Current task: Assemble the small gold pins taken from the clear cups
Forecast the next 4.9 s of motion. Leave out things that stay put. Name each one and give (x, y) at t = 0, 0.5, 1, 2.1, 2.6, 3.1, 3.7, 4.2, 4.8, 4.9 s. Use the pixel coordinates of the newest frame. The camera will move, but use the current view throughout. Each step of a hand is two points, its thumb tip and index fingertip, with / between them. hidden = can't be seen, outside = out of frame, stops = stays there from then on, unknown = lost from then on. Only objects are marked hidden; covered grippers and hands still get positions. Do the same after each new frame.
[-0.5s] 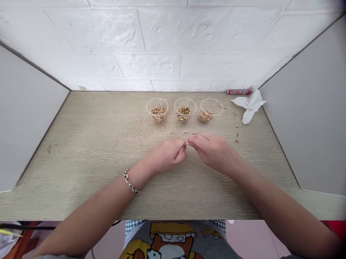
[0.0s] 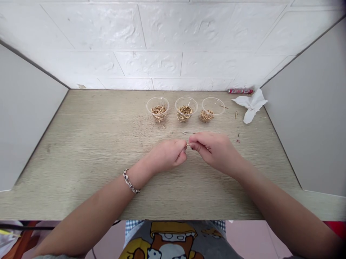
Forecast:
left hand: (180, 152)/(182, 154) (180, 151)/(183, 154) (181, 151)/(181, 154) (183, 152)/(184, 155) (182, 150)/(182, 154) (183, 151)/(181, 154) (182, 151)/(183, 157) (187, 154)/(185, 157) stops

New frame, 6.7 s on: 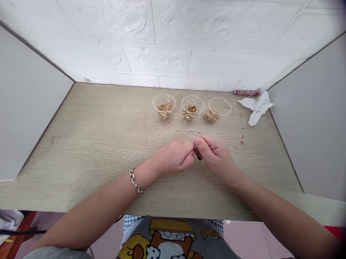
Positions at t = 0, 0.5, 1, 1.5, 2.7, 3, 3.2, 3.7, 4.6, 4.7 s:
small gold pin: (195, 147) (196, 148) (195, 145) hidden (239, 71) (256, 66) (270, 63) (270, 63) (275, 54) (270, 57)

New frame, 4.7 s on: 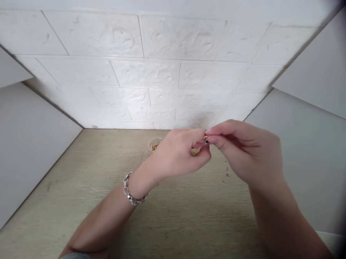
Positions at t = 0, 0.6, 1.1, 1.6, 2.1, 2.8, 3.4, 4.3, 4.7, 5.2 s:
white paper tissue: hidden hidden hidden (234, 141) (239, 139) (184, 187) (199, 181) (200, 181) (200, 180) (199, 176)
small gold pin: (206, 137) (196, 143) (194, 141) hidden hidden hidden hidden hidden hidden hidden
left hand: (201, 148)/(194, 151) (202, 145)/(188, 152) (200, 143)/(187, 150) (195, 130)/(198, 136) (177, 150)/(181, 150) (184, 158)/(187, 157) (198, 171)/(202, 167) (200, 174)/(205, 170) stops
right hand: (209, 137)/(205, 138) (203, 143)/(199, 146) (204, 141)/(199, 146) (232, 144)/(230, 146) (241, 143)/(238, 142) (199, 197)/(194, 198) (196, 180)/(192, 177) (199, 182)/(195, 180) (199, 178)/(195, 177) (198, 176)/(194, 172)

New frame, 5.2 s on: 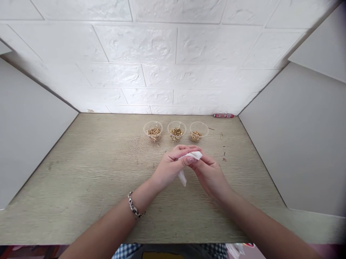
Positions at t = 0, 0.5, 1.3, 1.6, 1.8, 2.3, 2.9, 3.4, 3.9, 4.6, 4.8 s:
white paper tissue: (189, 157) (179, 150) (174, 151) (171, 147) (171, 147) (170, 147) stops
small gold pin: hidden (201, 150) (192, 155) stops
left hand: (194, 157)/(200, 153) (185, 148)/(183, 159) (188, 157)/(187, 156) (185, 157)/(184, 158) (184, 157)/(183, 158) (182, 157)/(182, 159) (182, 158)/(181, 161) (183, 158)/(183, 160) (186, 161)/(185, 164) stops
right hand: (191, 158)/(187, 154) (205, 146)/(202, 151) (195, 153)/(192, 155) (194, 155)/(193, 159) (194, 155)/(193, 159) (194, 155)/(193, 159) (194, 157)/(194, 160) (195, 159)/(195, 161) (195, 155)/(195, 161) stops

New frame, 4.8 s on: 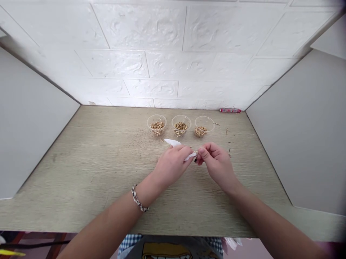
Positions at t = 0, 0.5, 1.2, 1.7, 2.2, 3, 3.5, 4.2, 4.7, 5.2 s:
white paper tissue: (176, 144) (176, 143) (175, 143) (176, 143) (176, 143) (178, 145) (177, 145) (177, 145) (177, 145) (183, 157)
small gold pin: (197, 152) (196, 152) (196, 152) (196, 154) (196, 153) hidden hidden hidden hidden (195, 159)
left hand: (191, 155)/(189, 158) (192, 156)/(187, 159) (192, 156)/(187, 159) (193, 157)/(188, 161) (192, 157)/(188, 161) (188, 156)/(188, 163) (189, 158)/(188, 163) (189, 158)/(188, 163) (190, 159)/(188, 164) (193, 160)/(187, 166)
right hand: (199, 147)/(200, 155) (197, 148)/(199, 156) (198, 150)/(199, 156) (198, 150)/(200, 157) (198, 150)/(200, 158) (197, 150)/(200, 158) (196, 151)/(199, 158) (196, 150)/(200, 158) (196, 150)/(200, 159) (195, 154)/(198, 162)

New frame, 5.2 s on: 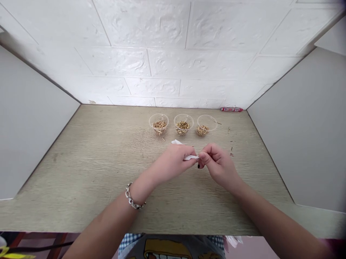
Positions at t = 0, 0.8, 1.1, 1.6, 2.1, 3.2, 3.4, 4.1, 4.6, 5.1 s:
white paper tissue: (187, 156) (187, 157) (189, 158) (189, 156) (183, 164) (187, 151) (175, 143) (189, 155) (186, 152) (190, 150)
small gold pin: (198, 158) (198, 159) (200, 159) (200, 156) (198, 151) hidden hidden hidden hidden (201, 148)
left hand: (197, 159)/(190, 165) (201, 161)/(191, 167) (203, 161)/(193, 168) (203, 160)/(194, 168) (202, 149)/(199, 158) (196, 150)/(193, 156) (193, 152)/(190, 159) (197, 158)/(186, 167) (194, 154)/(185, 162) (200, 148)/(192, 160)
right hand: (199, 153)/(202, 161) (199, 156)/(202, 163) (201, 155)/(204, 162) (201, 151)/(204, 159) (200, 155)/(199, 154) (197, 153)/(192, 151) (196, 154)/(195, 158) (191, 165)/(197, 172) (193, 159)/(188, 161) (200, 153)/(199, 157)

